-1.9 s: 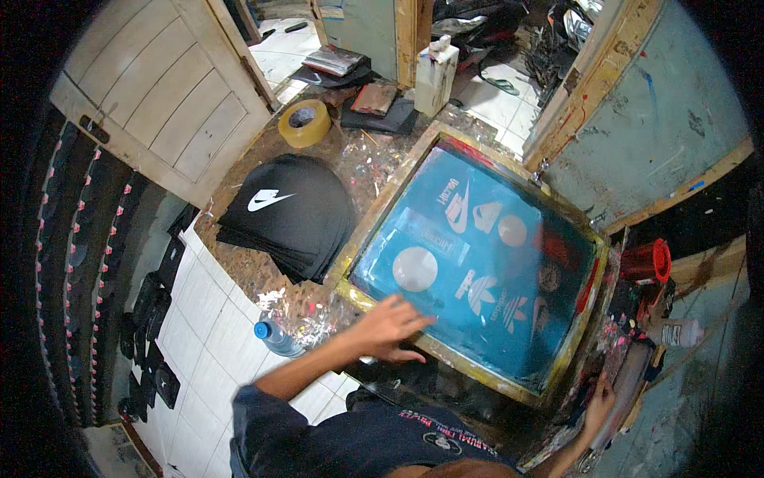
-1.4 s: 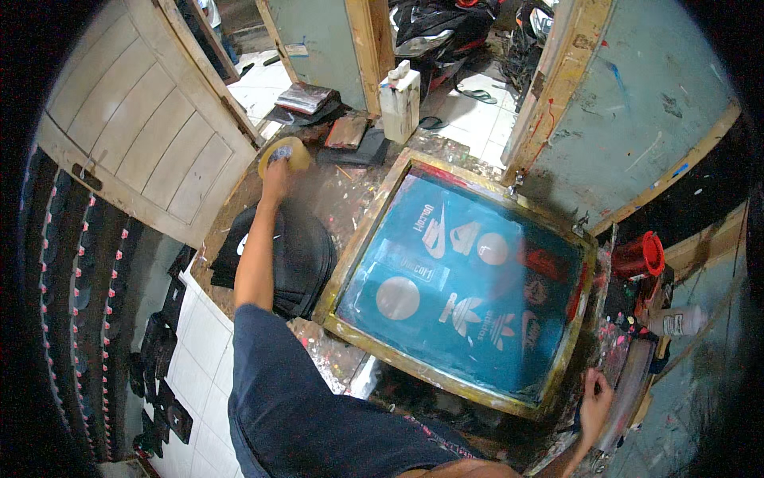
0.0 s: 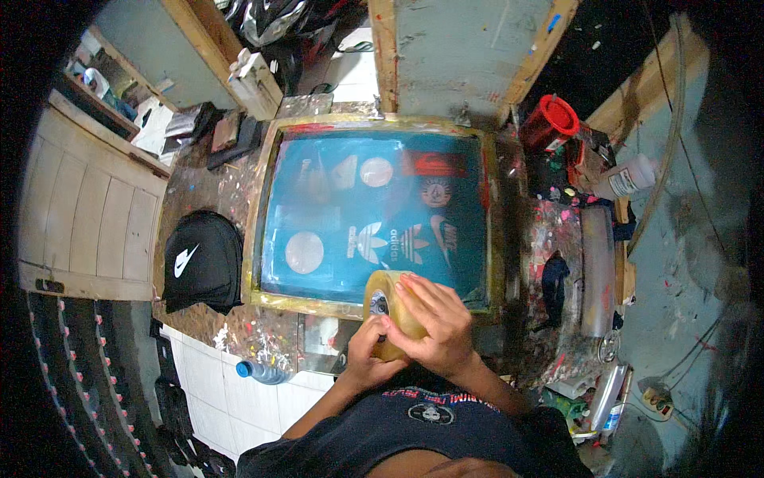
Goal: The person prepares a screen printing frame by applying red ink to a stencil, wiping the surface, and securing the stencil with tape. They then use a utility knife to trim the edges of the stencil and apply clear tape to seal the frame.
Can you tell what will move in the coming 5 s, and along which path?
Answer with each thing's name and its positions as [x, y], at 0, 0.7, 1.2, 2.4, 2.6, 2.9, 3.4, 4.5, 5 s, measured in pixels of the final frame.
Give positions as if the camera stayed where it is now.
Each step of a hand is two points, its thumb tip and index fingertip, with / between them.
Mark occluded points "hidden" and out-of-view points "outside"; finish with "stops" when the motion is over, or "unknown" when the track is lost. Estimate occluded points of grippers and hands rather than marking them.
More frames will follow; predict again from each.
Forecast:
roll of clear yellowish tape: [392, 311] [349, 310] [379, 319] [386, 320] [387, 320] [389, 322] [394, 327] [344, 301] [218, 266]
left hand: [412, 352]/[394, 329] [385, 340]/[364, 331] [400, 338]/[385, 331] [418, 351]/[400, 340] [419, 351]/[402, 342] [418, 356]/[399, 339] [414, 373]/[399, 342] [351, 319]/[340, 304] [266, 327]/[258, 290]
right hand: [390, 318]/[401, 287] [354, 329]/[350, 300] [378, 328]/[387, 301] [401, 326]/[408, 312] [403, 326]/[411, 315] [407, 337]/[406, 309] [426, 337]/[423, 326] [383, 268]/[383, 265] [575, 246]/[580, 241]

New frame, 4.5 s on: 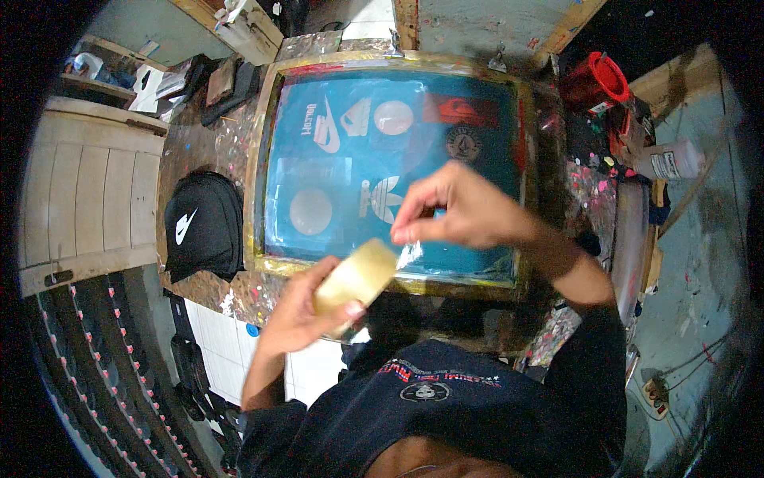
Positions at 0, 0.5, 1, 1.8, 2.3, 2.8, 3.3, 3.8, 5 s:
roll of clear yellowish tape: [355, 281] [202, 263] [237, 322] [312, 122] stops
clear tape strip: hidden [424, 301] [515, 330] [424, 150] [431, 191] [432, 191] [429, 193] [429, 195] hidden
left hand: [362, 305]/[350, 281] [262, 330]/[247, 294] [281, 425]/[295, 429] [404, 164]/[376, 109] [441, 263]/[436, 259] [444, 259]/[431, 254] [446, 263]/[423, 248] [439, 264]/[408, 245] [339, 148]/[317, 123]
right hand: [402, 242]/[401, 237] [619, 236]/[623, 229] [622, 265]/[626, 261] [493, 167]/[483, 151] [446, 130]/[443, 124] [440, 132]/[438, 128] [442, 137]/[438, 129] [438, 138]/[436, 120] [352, 108]/[327, 77]

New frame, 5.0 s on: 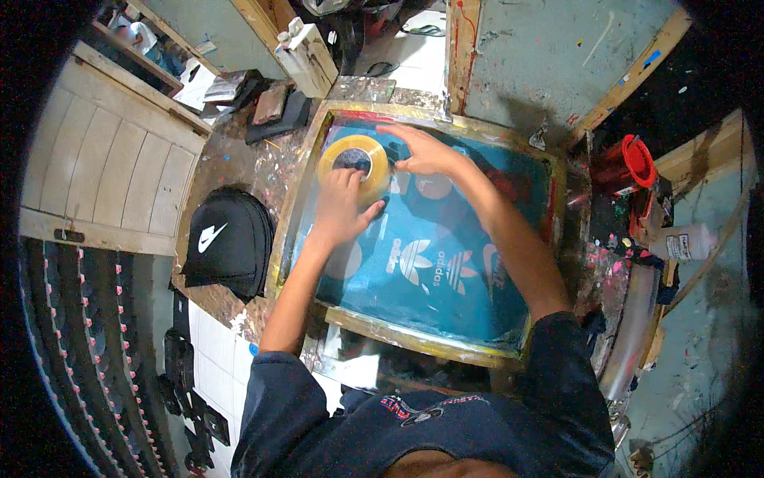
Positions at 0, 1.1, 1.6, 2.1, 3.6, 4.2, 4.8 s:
roll of clear yellowish tape: [355, 167] [246, 275] [279, 370] [339, 183] [364, 173] stops
clear tape strip: hidden [434, 307] [522, 423] [532, 306] [446, 265] [440, 269] [428, 263]
left hand: [378, 202]/[362, 173] [293, 325]/[294, 283] outside [374, 218]/[386, 192] [447, 327]/[433, 316] [447, 327]/[422, 310] [426, 324]/[405, 306]
right hand: [396, 163]/[377, 128] [572, 318]/[582, 298] [631, 385]/[635, 378] [556, 297]/[559, 285] [456, 213]/[452, 206] [458, 222]/[452, 214] [441, 209]/[443, 195]

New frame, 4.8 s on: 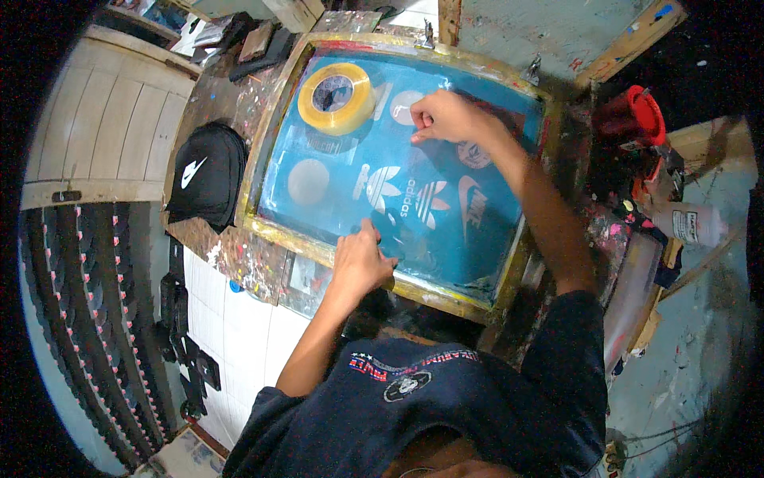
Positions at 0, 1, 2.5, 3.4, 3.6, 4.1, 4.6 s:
roll of clear yellowish tape: [335, 98] [338, 112] [357, 280] [365, 280] [363, 281] [353, 260] [215, 190]
left hand: [395, 261]/[374, 240] [363, 148]/[348, 126] [384, 317]/[368, 298] [384, 329]/[366, 306] [378, 329]/[356, 301] [358, 283]/[336, 270] [245, 222]/[239, 179]
right hand: [418, 139]/[422, 125] [362, 117]/[366, 88] [368, 293]/[373, 275] [408, 336]/[410, 326] [408, 322]/[415, 318] [383, 252]/[384, 237] [582, 192]/[594, 200]

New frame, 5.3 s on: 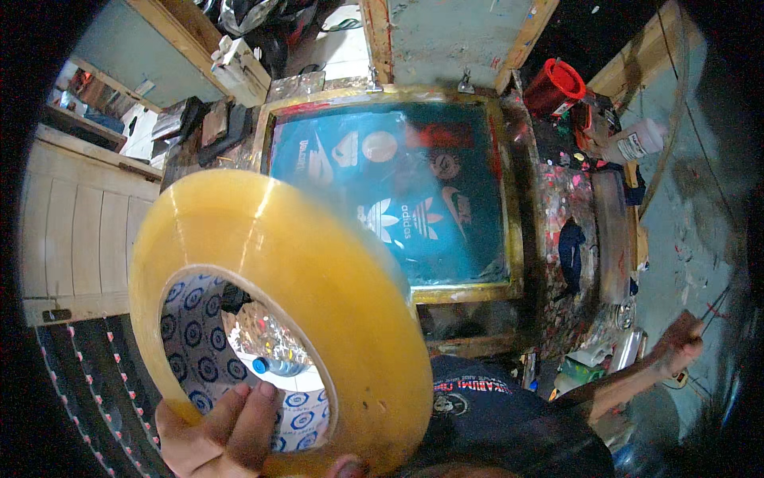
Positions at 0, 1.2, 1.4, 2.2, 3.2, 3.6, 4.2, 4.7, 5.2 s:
roll of clear yellowish tape: [277, 329] [307, 160] stops
clear tape strip: [549, 388] [494, 227] [520, 229] [486, 216] [490, 214] [490, 213] [489, 218] [489, 218] hidden
left hand: [328, 466]/[359, 464] [526, 275]/[516, 210] [486, 286]/[489, 262] [471, 144]/[473, 144] [476, 149]/[481, 132] [475, 148]/[483, 134] [484, 146]/[488, 125] [490, 181]/[491, 156] [366, 154]/[342, 121]
right hand: [673, 332]/[671, 332] [524, 203]/[525, 188] [577, 201]/[581, 191] [498, 293]/[504, 290] [491, 280]/[513, 277] [488, 279]/[511, 274] [496, 282]/[512, 265] [468, 284]/[477, 285] [421, 195]/[428, 182]

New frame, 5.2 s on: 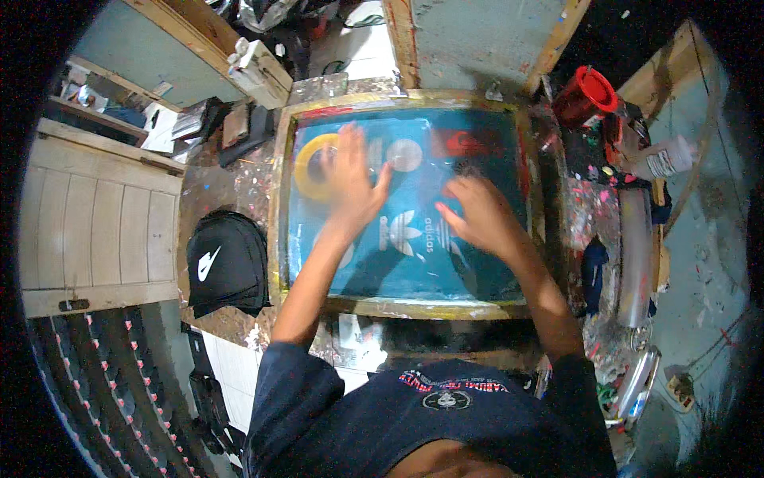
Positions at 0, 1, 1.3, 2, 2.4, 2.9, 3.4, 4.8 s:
roll of clear yellowish tape: [320, 166] [323, 298] [256, 266] [310, 233] [327, 160] [335, 163] stops
clear tape strip: hidden [371, 202] [417, 221] [588, 288] [578, 260] [555, 236] [516, 232] [522, 223]
left hand: [387, 164]/[361, 130] [310, 262]/[319, 269] [300, 289]/[276, 248] [338, 324]/[342, 318] [354, 171]/[363, 149] [502, 260]/[510, 228] [495, 162]/[499, 158] [518, 168]/[522, 140]
right hand: [443, 208]/[450, 194] [395, 159]/[394, 165] [554, 180]/[558, 183] [614, 287]/[616, 278] [616, 263]/[621, 247] [618, 227]/[623, 215] [532, 305]/[539, 300] [515, 292]/[537, 288]

